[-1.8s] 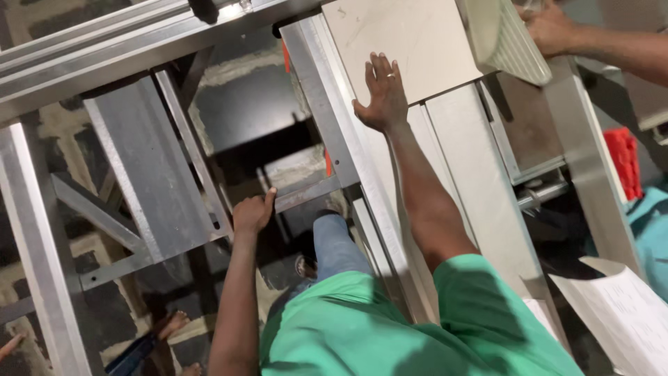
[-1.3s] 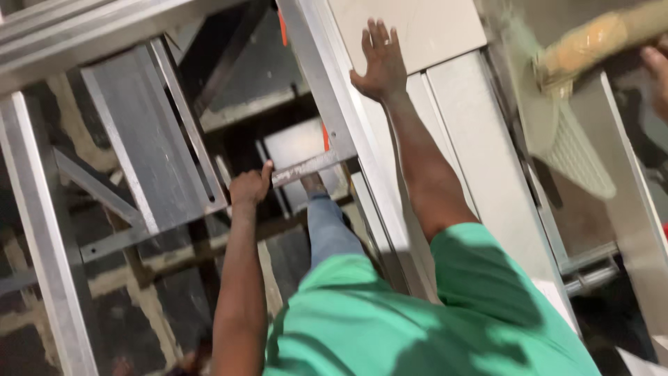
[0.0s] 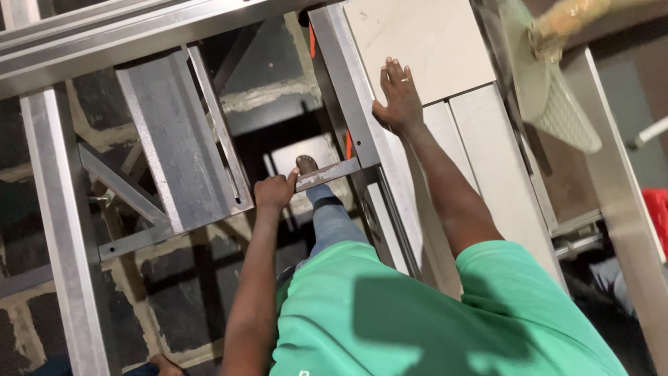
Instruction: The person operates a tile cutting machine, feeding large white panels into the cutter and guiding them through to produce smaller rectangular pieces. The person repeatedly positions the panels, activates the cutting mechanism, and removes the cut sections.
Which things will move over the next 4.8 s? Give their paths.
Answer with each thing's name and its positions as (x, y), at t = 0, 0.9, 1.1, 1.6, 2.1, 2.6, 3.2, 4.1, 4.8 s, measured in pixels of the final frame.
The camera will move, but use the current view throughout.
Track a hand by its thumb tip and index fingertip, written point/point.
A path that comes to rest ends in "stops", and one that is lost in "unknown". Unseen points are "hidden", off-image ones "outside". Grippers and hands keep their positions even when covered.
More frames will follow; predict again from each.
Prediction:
white rectangular panel: (423, 48) (420, 17) (452, 0) outside (481, 11) (485, 17) (458, 43) stops
metal sliding saw carriage with fence: (217, 134) (216, 129) (220, 129) (218, 134) (221, 130) (222, 129) (231, 125) (221, 131) (225, 125)
left hand: (296, 171)/(284, 188) (320, 186)/(303, 176) (319, 190)/(301, 179) (317, 191)/(298, 182) (316, 193)/(298, 178) (317, 192)/(297, 183) (318, 198)/(303, 189) (317, 198)/(308, 178) (318, 197)/(308, 181)
right hand: (375, 102)/(385, 67) (375, 81)/(380, 65) (401, 64)/(403, 48) (425, 47)/(422, 40) (429, 56)/(423, 45) (430, 61)/(426, 43) (426, 164)/(434, 151) (419, 177)/(429, 166) (410, 195)/(419, 187)

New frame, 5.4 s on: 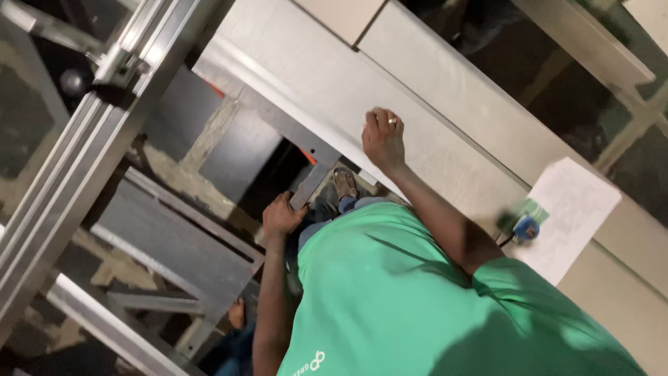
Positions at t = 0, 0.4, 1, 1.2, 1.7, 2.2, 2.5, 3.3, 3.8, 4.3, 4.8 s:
white rectangular panel: (342, 16) (342, 16) outside outside outside outside outside outside stops
left hand: (307, 207)/(290, 195) (309, 206)/(289, 198) (308, 211)/(294, 200) (305, 211)/(294, 199) (309, 209)/(295, 197) (310, 200)/(294, 196) (285, 199)/(282, 216) (283, 201)/(284, 214) (281, 201)/(282, 213) (282, 200)/(287, 215) (307, 184)/(297, 186)
right hand: (366, 128)/(368, 117) (340, 81)/(342, 59) (327, 24)/(312, 10) (323, 20)/(312, 11) (323, 20)/(310, 11) (322, 21)/(308, 9) (325, 22)/(310, 2) unknown

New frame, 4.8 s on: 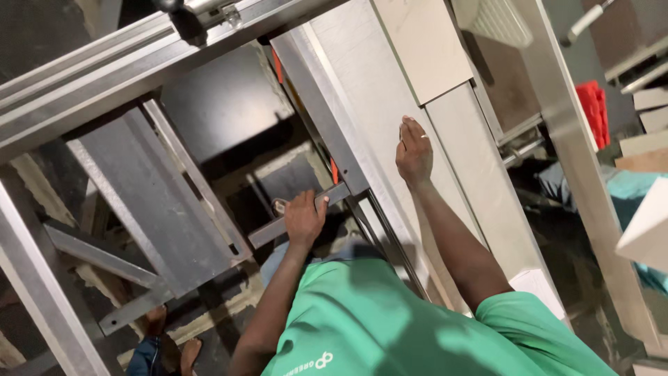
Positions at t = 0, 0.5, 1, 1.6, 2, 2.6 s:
white rectangular panel: (423, 47) (423, 47) (420, 36) (472, 6) (469, 13) outside
left hand: (324, 198)/(312, 194) (318, 185)/(313, 189) (316, 188)/(311, 192) (315, 188)/(310, 192) (340, 156)/(331, 147) (464, 51)/(435, 7)
right hand: (406, 140)/(402, 125) (402, 129)/(404, 114) (411, 72)/(395, 52) (449, 33)/(436, 19) (451, 34)/(436, 17) (458, 79)/(477, 74)

